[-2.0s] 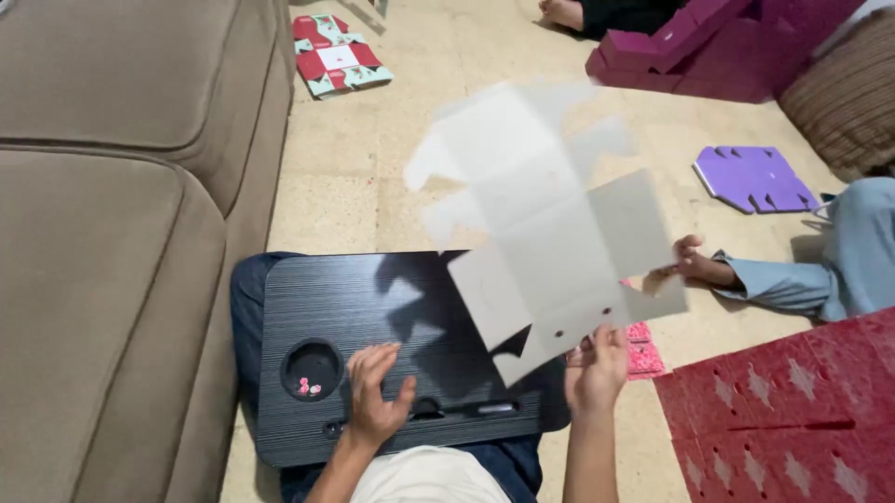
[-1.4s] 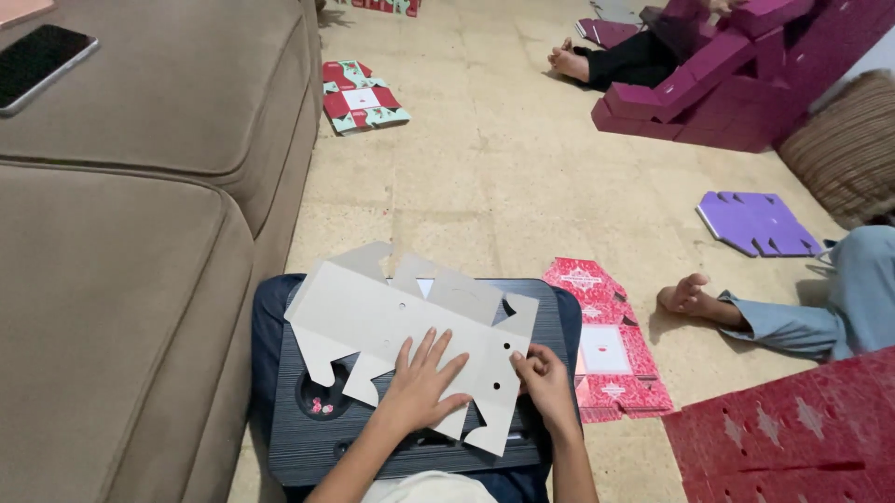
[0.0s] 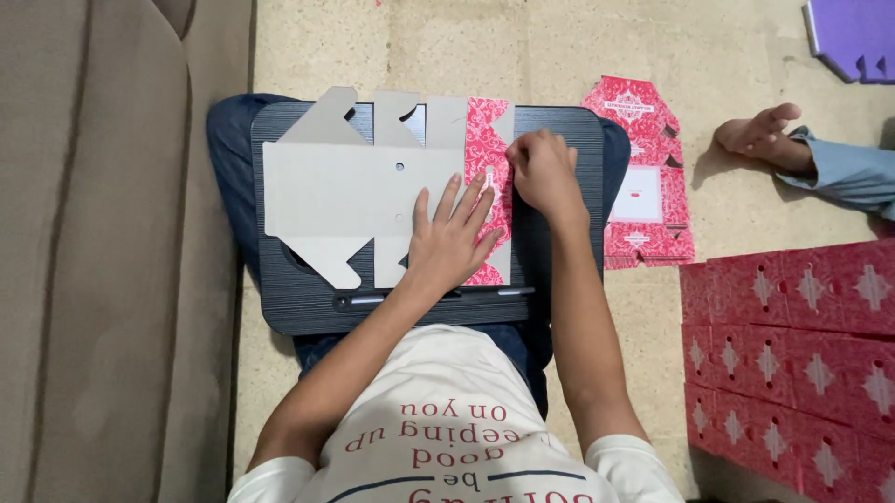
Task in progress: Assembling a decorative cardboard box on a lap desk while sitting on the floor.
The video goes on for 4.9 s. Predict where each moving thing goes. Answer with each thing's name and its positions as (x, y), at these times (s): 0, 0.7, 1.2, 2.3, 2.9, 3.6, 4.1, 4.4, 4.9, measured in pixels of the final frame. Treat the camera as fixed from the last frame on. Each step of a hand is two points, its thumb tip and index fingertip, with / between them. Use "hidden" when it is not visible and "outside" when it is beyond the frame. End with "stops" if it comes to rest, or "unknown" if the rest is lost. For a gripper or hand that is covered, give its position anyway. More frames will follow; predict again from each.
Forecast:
pink patterned cardboard box blank: (396, 191) (397, 189) (395, 188) (397, 189) (398, 193) (435, 217) (424, 212) (426, 209) (434, 202)
left hand: (502, 231)/(492, 191) (502, 230)/(492, 192) (502, 230)/(492, 192) (501, 229)/(492, 191) (506, 236)/(493, 198) (520, 249)/(496, 190) (417, 210)/(428, 193) (409, 207)/(401, 173) (446, 238)/(426, 199)
right hand: (510, 151)/(513, 159) (508, 202)/(514, 209) (507, 231)/(510, 238) (509, 244)/(513, 250) (526, 239)/(534, 216) (507, 254)/(521, 213) (446, 252)/(440, 213) (447, 248)/(432, 210) (490, 216)/(473, 185)

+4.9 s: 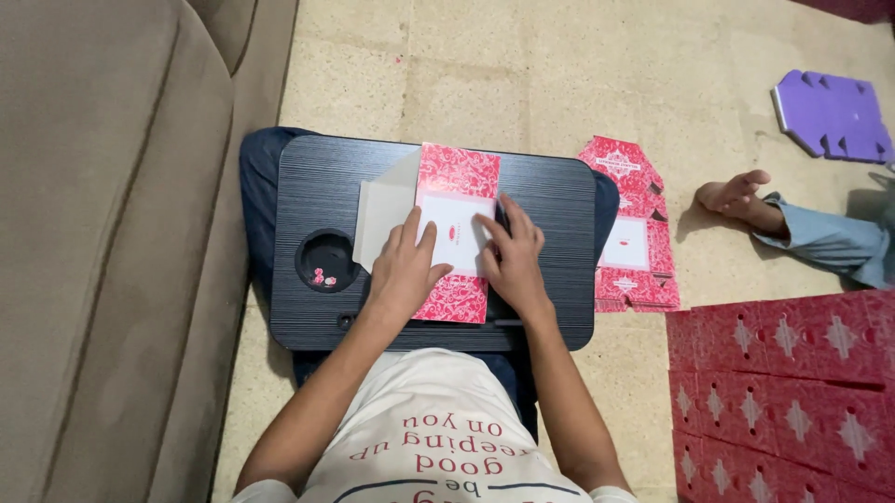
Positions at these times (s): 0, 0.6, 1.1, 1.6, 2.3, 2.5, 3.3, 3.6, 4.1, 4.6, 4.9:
left hand: (449, 266)/(432, 228) (471, 246)/(470, 204) (493, 237)/(486, 191) (485, 228)/(486, 189) (484, 226)/(486, 190) (484, 227)/(486, 190) (483, 227)/(485, 189) (484, 226)/(485, 190) (453, 236)/(459, 231) (386, 244)/(368, 228) (398, 243)/(388, 224)
right hand: (490, 249)/(476, 219) (482, 208)/(481, 195) (491, 180)/(492, 187) (496, 202)/(496, 206) (509, 274)/(501, 271) (501, 258)/(501, 257) (490, 182)/(495, 186) (496, 227)/(496, 227) (503, 272)/(505, 272) (461, 315)/(484, 269) (458, 324)/(482, 264)

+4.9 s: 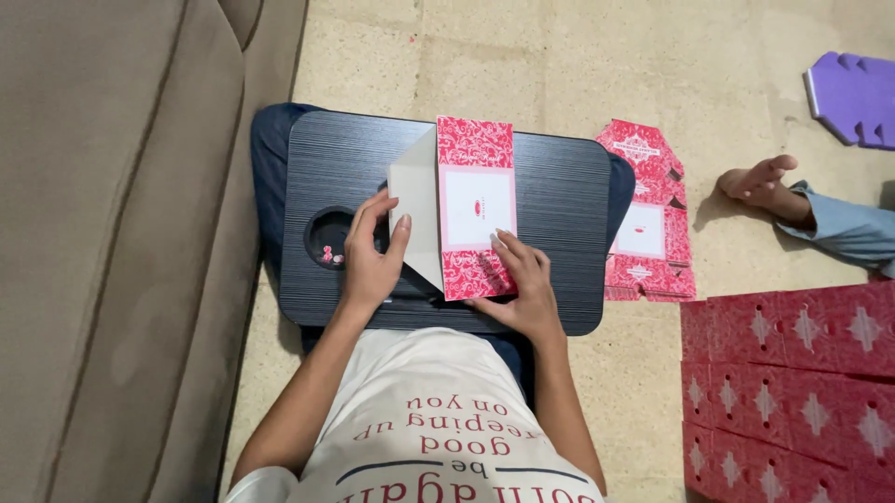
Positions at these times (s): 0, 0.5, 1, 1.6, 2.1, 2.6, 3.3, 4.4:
pink patterned cardboard box blank: (461, 208) (515, 202) (505, 221) (479, 212) (463, 213) (463, 182) (465, 183) (475, 184)
left hand: (407, 220)/(397, 201) (439, 230)/(427, 195) (434, 237)/(423, 210) (413, 220)/(416, 223) (421, 224)/(423, 200) (454, 253)/(447, 230) (499, 249)/(489, 257) (461, 239)/(465, 267)
right hand: (466, 304)/(491, 243) (599, 265)/(580, 230) (577, 253)/(615, 229) (594, 229)/(566, 236) (573, 241)/(541, 228) (490, 280)/(488, 283) (497, 249)/(483, 271) (497, 254)/(482, 280)

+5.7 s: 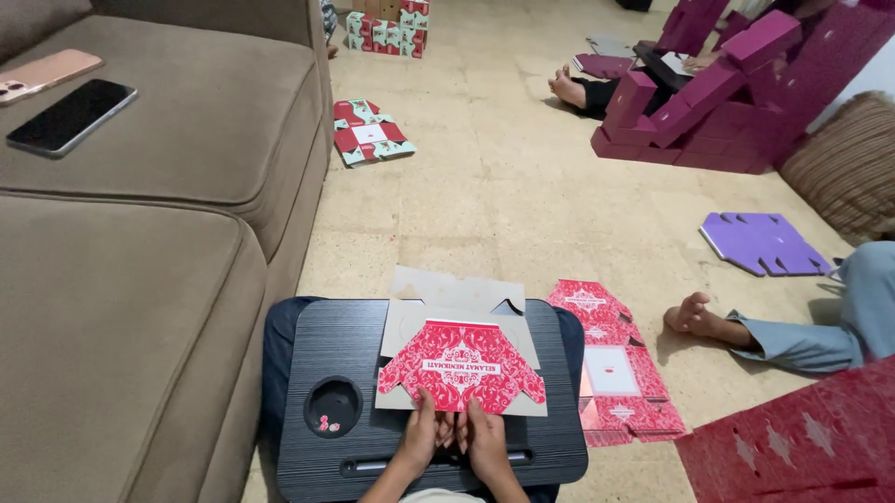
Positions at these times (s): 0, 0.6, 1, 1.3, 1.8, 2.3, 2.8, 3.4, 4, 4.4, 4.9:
pink patterned cardboard box blank: (460, 344) (463, 345) (464, 348) (465, 346) (463, 345) (454, 381) (445, 375) (432, 366) (397, 371) (406, 370) (394, 348)
left hand: (423, 389)/(448, 426) (418, 385)/(439, 424) (418, 387)/(441, 419) (442, 396)/(445, 412) (442, 398)/(446, 395) (374, 368)/(393, 368) (376, 386)/(355, 350) (362, 381)/(345, 357) (315, 380)/(351, 359) (320, 388)/(352, 372) (293, 435)/(324, 429)
right hand: (472, 398)/(461, 432) (475, 403)/(467, 443) (477, 400)/(467, 434) (468, 407)/(461, 440) (463, 409)/(458, 436) (450, 417)/(453, 423) (456, 408)/(454, 404) (467, 405)/(464, 394) (454, 419)/(451, 402) (448, 412)/(450, 393) (467, 400)/(467, 376)

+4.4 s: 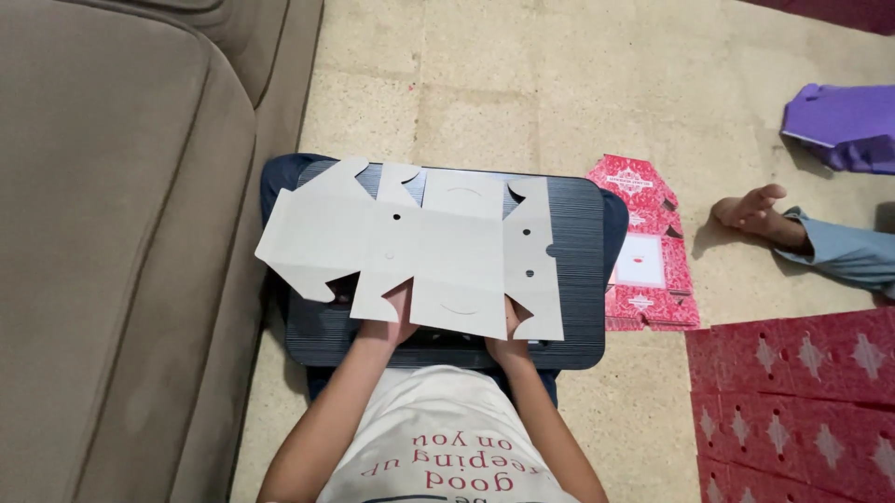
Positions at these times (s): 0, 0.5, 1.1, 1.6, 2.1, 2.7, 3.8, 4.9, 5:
pink patterned cardboard box blank: (424, 249) (410, 223) (403, 220) (413, 254) (422, 249) (419, 237) (425, 229) (438, 220) (439, 221)
left hand: (327, 263)/(363, 247) (301, 308)/(333, 303) (329, 315)/(353, 323) (368, 298)/(381, 314) (505, 256)/(502, 279) (510, 272)/(504, 315) (504, 274)/(500, 306) (478, 261)/(488, 274) (482, 264)/(488, 274)
right hand: (466, 296)/(469, 275) (487, 283)/(490, 258) (498, 299)/(505, 278) (536, 281)/(549, 271) (544, 289)/(547, 286) (538, 286)/(524, 306) (520, 282)/(502, 302) (528, 282)/(519, 303) (532, 283)/(520, 304)

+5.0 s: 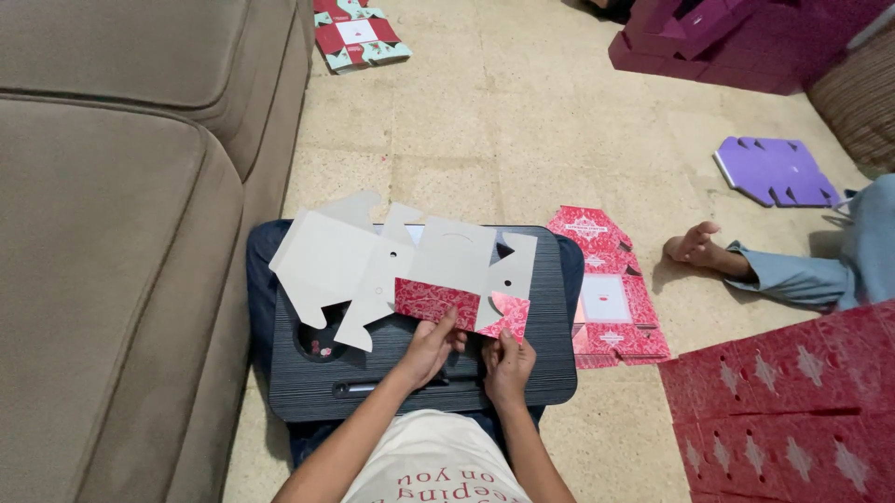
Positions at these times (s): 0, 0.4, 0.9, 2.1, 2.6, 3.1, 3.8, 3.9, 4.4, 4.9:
pink patterned cardboard box blank: (414, 274) (410, 279) (405, 288) (421, 275) (427, 283) (441, 287) (447, 284) (448, 284) (459, 288) (457, 288)
left hand: (457, 311)/(463, 320) (469, 322)/(466, 331) (471, 322)/(469, 337) (453, 313)/(454, 342) (443, 307)/(448, 335) (441, 313)/(459, 340) (442, 311)/(461, 336) (439, 309)/(463, 333) (469, 331)/(469, 311) (451, 334)/(463, 325)
right hand: (504, 326)/(495, 347) (476, 328)/(467, 349) (475, 325)/(468, 344) (477, 321)/(461, 348) (487, 320)/(473, 346) (479, 322)/(465, 356) (472, 323)/(462, 356) (473, 323)/(464, 360) (499, 319)/(492, 348) (504, 316)/(497, 341)

